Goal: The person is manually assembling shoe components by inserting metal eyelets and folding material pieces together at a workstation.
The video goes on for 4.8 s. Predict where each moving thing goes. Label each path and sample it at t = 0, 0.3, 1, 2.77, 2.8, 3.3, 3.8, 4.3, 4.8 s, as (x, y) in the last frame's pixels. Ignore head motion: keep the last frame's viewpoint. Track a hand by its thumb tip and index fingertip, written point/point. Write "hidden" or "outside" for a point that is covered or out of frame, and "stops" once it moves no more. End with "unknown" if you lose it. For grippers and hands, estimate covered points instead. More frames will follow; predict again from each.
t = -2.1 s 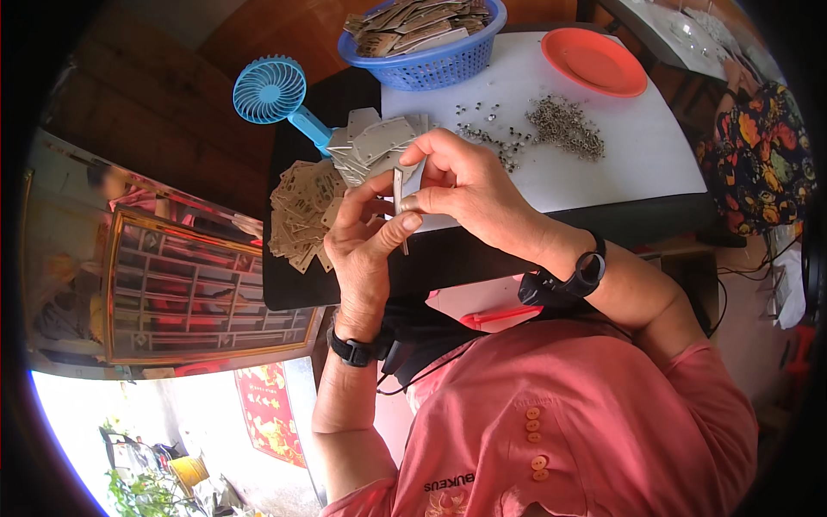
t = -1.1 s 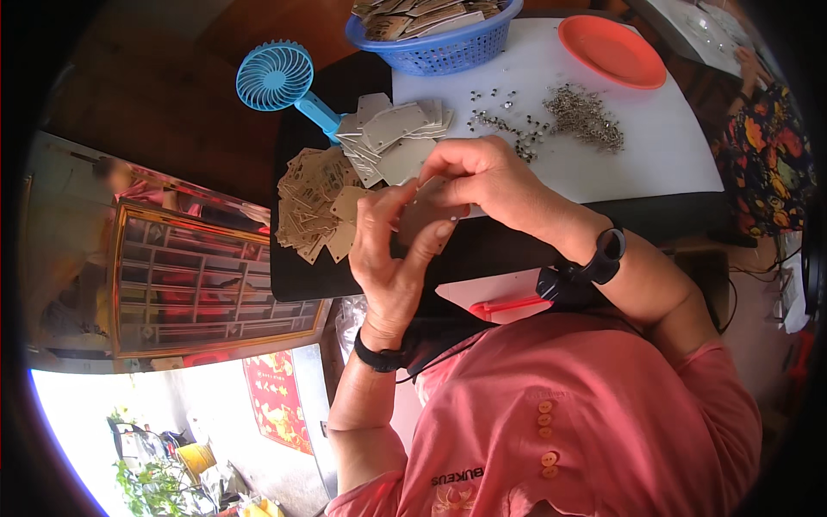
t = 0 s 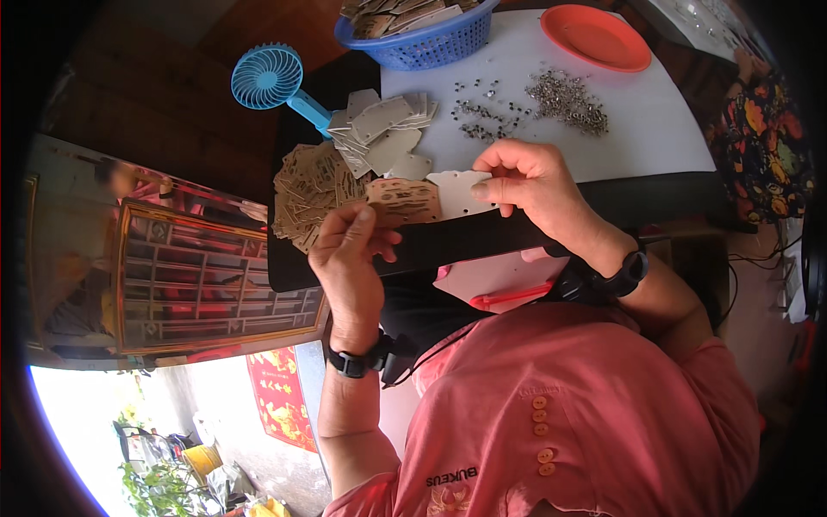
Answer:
white perforated card: (463, 194) (483, 191) (494, 185) (518, 205) (519, 205) (525, 206) (531, 208) (536, 207) (531, 196)
brown printed card: (404, 202) (448, 199) (471, 191) hidden hidden hidden hidden hidden hidden
left hand: (360, 208)/(369, 208) (408, 200)/(418, 199) (452, 192)/(432, 172) (502, 218)/(501, 204) (501, 218)/(500, 205) (505, 214)/(509, 199) (507, 222)/(514, 213) (544, 211)/(544, 196) (527, 199)/(523, 180)
right hand: (475, 189)/(478, 184) (482, 197)/(480, 187) (505, 201)/(496, 180) (544, 204)/(546, 194) (544, 205)/(546, 194) (546, 204)/(548, 194) (549, 204)/(556, 195) (559, 217)/(562, 211) (607, 129)/(610, 127)

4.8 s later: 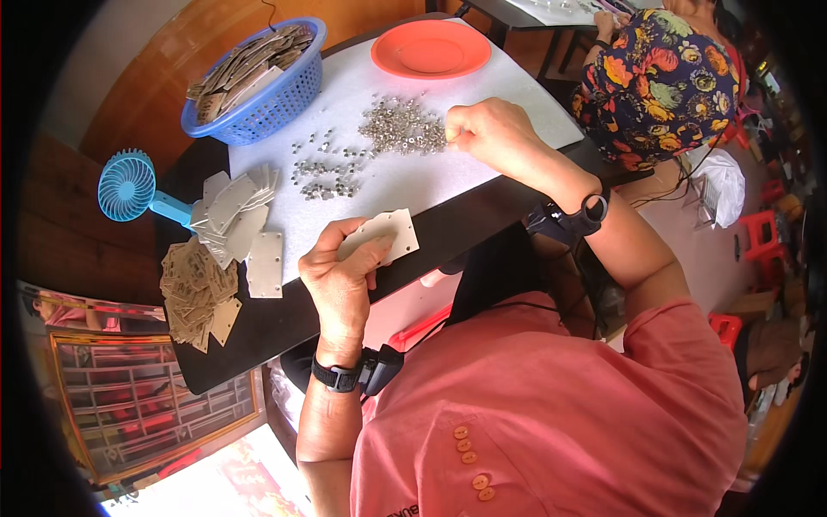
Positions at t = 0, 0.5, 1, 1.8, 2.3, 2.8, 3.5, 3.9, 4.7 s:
white perforated card: (385, 238) (384, 235) (382, 228) (406, 352) (433, 310) (438, 335) (434, 301) (433, 296) (394, 277)
left hand: (381, 242)/(373, 224) (380, 238)/(372, 223) (378, 229)/(369, 214) (404, 358)/(403, 340) (431, 306)/(429, 288) (441, 334)/(439, 316) (432, 300)/(425, 275) (429, 293)/(425, 273) (394, 276)/(382, 256)
right hand: (453, 141)/(457, 137) (461, 152)/(465, 147) (407, 183)/(414, 179) (419, 248)/(417, 244) (423, 248)/(423, 249) (422, 220)/(423, 219) (425, 247)/(426, 244) (435, 257)/(432, 250) (431, 247)/(433, 235)

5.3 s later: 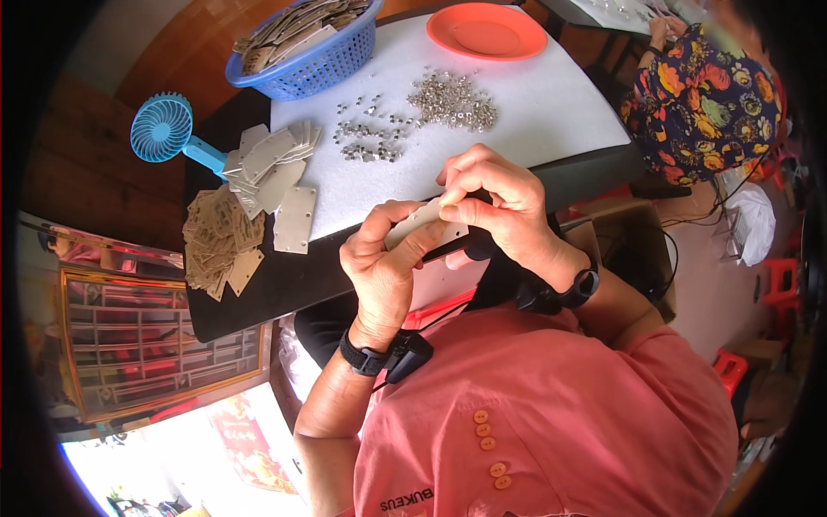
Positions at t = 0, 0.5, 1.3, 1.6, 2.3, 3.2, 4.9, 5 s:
white perforated card: (426, 226) (424, 228) (421, 221) (418, 217) (421, 224) (433, 250) (437, 274) (440, 278)
brown printed card: hidden hidden hidden hidden hidden (425, 252) (434, 271) (443, 270)
left hand: (437, 226)/(425, 212) (438, 230)/(432, 218) (435, 220)/(424, 210) (432, 216)/(419, 207) (441, 224)/(433, 216) (448, 253)/(446, 240) (457, 274)/(448, 256) (460, 278)/(453, 262)
right hand: (446, 210)/(451, 202) (449, 213)/(451, 203) (446, 198)/(452, 195) (444, 197)/(453, 193) (440, 204)/(444, 198) (462, 244)/(470, 213) (470, 267)/(479, 240) (474, 273)/(482, 243)

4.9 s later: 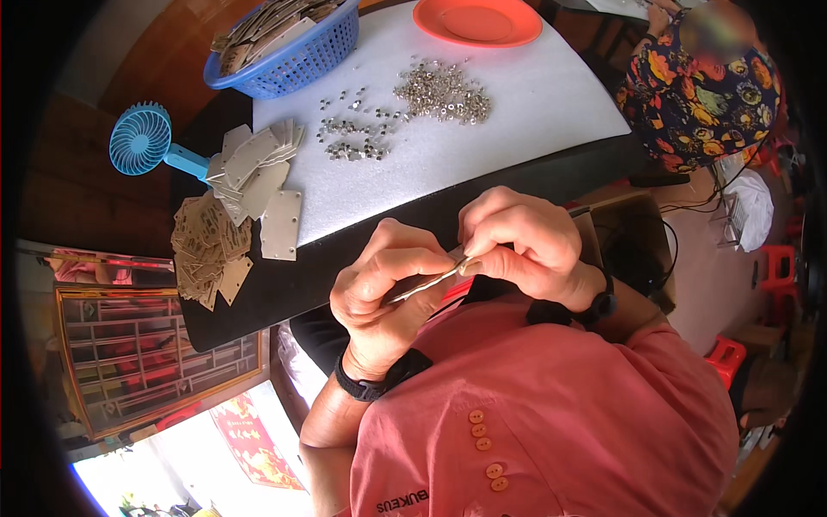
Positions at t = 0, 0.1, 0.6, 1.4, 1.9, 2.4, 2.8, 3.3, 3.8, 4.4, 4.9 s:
white perforated card: (430, 282) (434, 286) (439, 298) (439, 294) (431, 279) (450, 225) (435, 204) (432, 200) (433, 200) (427, 205) (429, 205)
brown printed card: (426, 278) (436, 277) (444, 278) (447, 273) hidden hidden hidden hidden hidden hidden hidden
left hand: (452, 278)/(441, 262) (454, 283)/(446, 269) (440, 300)/(434, 286) (457, 292)/(450, 280) (458, 279)/(448, 264) (427, 238)/(421, 218) (418, 216)/(409, 181) (416, 214)/(402, 180) (416, 214)/(404, 182) stops
right hand: (465, 273)/(474, 245) (469, 280)/(477, 249) (462, 286)/(476, 268) (462, 275)/(483, 265) (461, 264)/(465, 236) (481, 194)/(473, 194) (482, 144)/(480, 139) (475, 124)/(466, 124) (474, 132)/(472, 126) (426, 179)/(424, 174) (435, 182)/(427, 180)

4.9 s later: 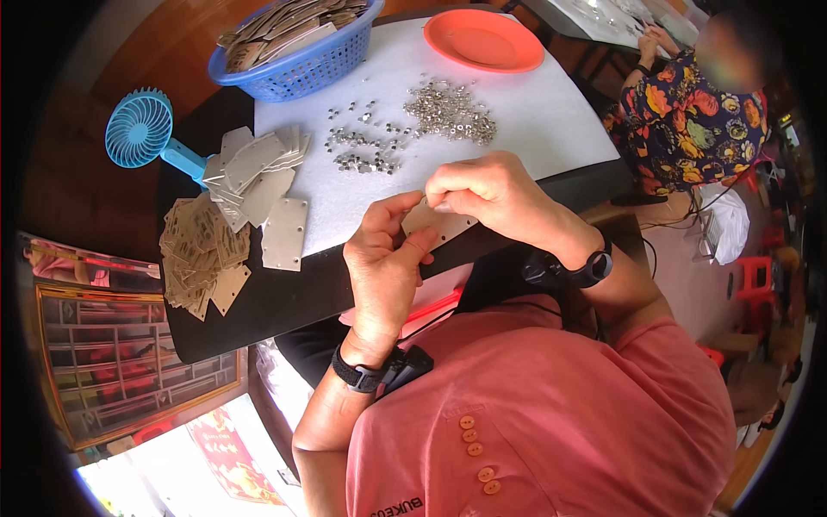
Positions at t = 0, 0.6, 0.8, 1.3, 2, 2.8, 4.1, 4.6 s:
left hand: (431, 230)/(417, 199) (433, 227)/(418, 202) (431, 226)/(416, 201) (430, 224)/(416, 198) (426, 227)/(418, 200) (430, 229)/(418, 201) (426, 222)/(419, 215) (424, 225)/(418, 220)
right hand: (445, 200)/(438, 198) (437, 199)/(440, 197) (436, 199)/(442, 196) (435, 192)/(439, 187) (437, 203)/(439, 200) (434, 197)/(430, 189) (500, 144)/(492, 140) (500, 147)/(497, 145)

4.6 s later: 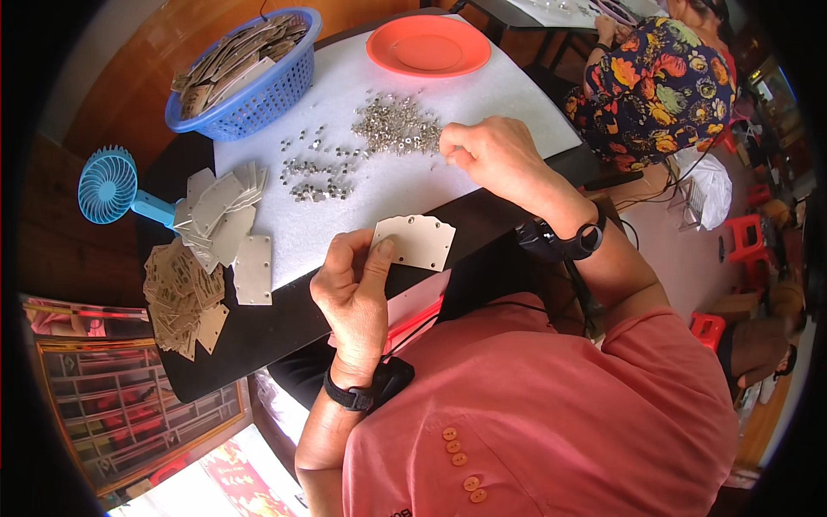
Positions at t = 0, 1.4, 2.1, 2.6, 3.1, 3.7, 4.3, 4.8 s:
right hand: (455, 152)/(452, 150) (459, 159)/(458, 154) (462, 157)/(461, 154) (476, 159)/(467, 156) (420, 197)/(425, 191) (392, 227)/(396, 225) (393, 233)/(395, 229) (390, 231)/(383, 218)

